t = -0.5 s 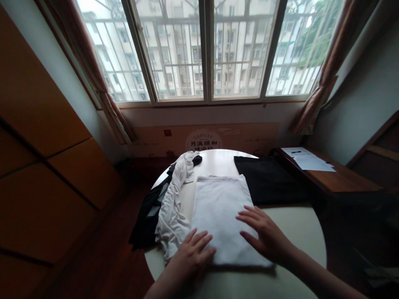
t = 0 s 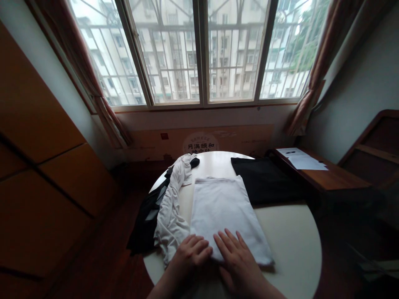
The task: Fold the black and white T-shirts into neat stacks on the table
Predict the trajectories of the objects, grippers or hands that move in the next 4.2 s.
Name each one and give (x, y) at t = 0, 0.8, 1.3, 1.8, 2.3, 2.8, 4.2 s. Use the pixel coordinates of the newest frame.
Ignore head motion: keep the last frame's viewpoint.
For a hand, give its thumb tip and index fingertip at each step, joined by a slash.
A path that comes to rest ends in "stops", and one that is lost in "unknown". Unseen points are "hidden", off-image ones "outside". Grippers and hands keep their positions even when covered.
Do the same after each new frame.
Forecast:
folded bright white T-shirt: (223, 216) (222, 212) (227, 214) (289, 212) (279, 129) (263, 173) (266, 176)
left hand: (209, 254)/(213, 252) (233, 254)/(237, 234) (188, 233)/(193, 227) (246, 139)/(242, 144) (253, 123)/(252, 124) (252, 194)/(256, 198) (177, 171)/(176, 172)
right hand: (227, 273)/(213, 239) (258, 241)/(247, 235) (271, 229)/(264, 224) unknown

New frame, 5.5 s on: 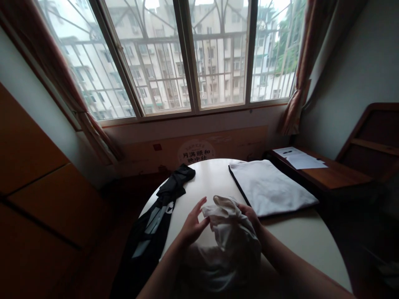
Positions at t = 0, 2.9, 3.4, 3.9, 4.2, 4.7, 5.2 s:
off-white short-sleeved T-shirt: (226, 241) (234, 271) (224, 257) (219, 247) (217, 226) (216, 220) (215, 218)
left hand: (209, 217)/(207, 199) (101, 60)/(100, 82) unknown
right hand: (230, 210)/(226, 211) (371, 20)/(359, 37) unknown

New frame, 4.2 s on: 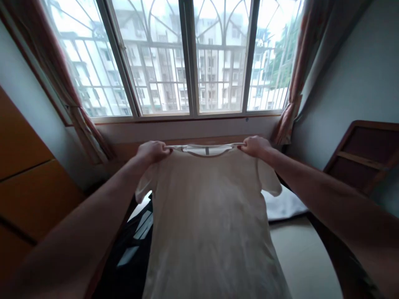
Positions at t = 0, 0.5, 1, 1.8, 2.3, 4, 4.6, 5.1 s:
off-white short-sleeved T-shirt: (211, 233) (209, 229) (208, 226) (211, 235) (211, 235) (211, 235) (212, 226) (210, 224)
left hand: (173, 150)/(164, 153) (181, 174)/(179, 172) (198, 183)/(194, 176) (140, 256)/(140, 252) outside (104, 294)/(113, 282) (161, 188)/(158, 192) (154, 177)/(153, 179)
right hand: (237, 147)/(244, 149) (227, 171)/(229, 171) (209, 185)/(212, 178) outside/(303, 295) outside unknown

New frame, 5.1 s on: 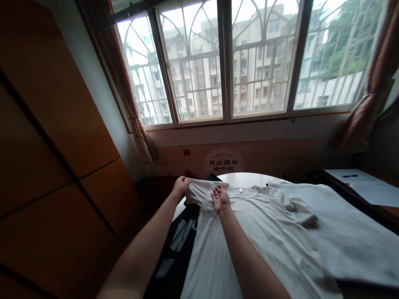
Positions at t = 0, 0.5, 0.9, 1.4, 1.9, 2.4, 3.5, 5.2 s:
off-white short-sleeved T-shirt: (249, 245) (248, 245) (250, 247) (249, 247) (248, 245) (247, 246) (247, 246) (239, 244)
left hand: (190, 181)/(189, 182) (183, 185)/(181, 187) (186, 197)/(182, 203) (188, 199)/(184, 201) (189, 192)/(188, 199) (194, 185)/(190, 176) (213, 199)/(213, 188) (265, 192)/(268, 185)
right hand: (218, 190)/(219, 186) (220, 190)/(219, 187) (225, 189)/(224, 185) (220, 190)/(218, 187) (213, 190)/(213, 190) (213, 190)/(211, 191) (241, 185)/(238, 182) (297, 198)/(307, 202)

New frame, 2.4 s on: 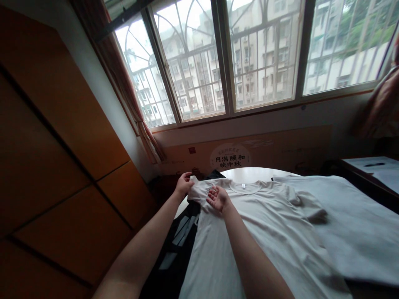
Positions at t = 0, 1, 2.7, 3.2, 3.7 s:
off-white short-sleeved T-shirt: (252, 241) (253, 240) (247, 240) (245, 237) (244, 235)
left hand: (196, 182)/(192, 174) (216, 195)/(216, 184) (268, 187)/(271, 179) (284, 190)/(281, 185) (294, 194)/(286, 184)
right hand: (215, 187)/(212, 187) (244, 180)/(240, 177) (304, 192)/(314, 196) (318, 180)/(315, 183) unknown

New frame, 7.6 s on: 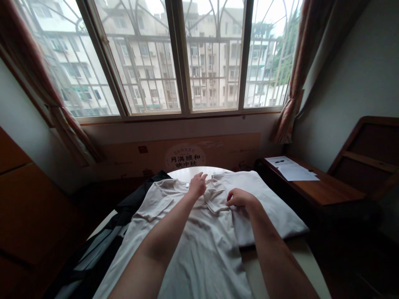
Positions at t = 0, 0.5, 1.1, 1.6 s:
off-white short-sleeved T-shirt: (186, 239) (186, 239) (183, 238) (184, 250)
left hand: (207, 182)/(209, 176) (222, 181)/(220, 182) (223, 184)/(223, 182) (222, 204)/(217, 188)
right hand: (229, 206)/(228, 204) (228, 210)/(231, 210) (228, 200)/(236, 204) (234, 186)/(237, 191)

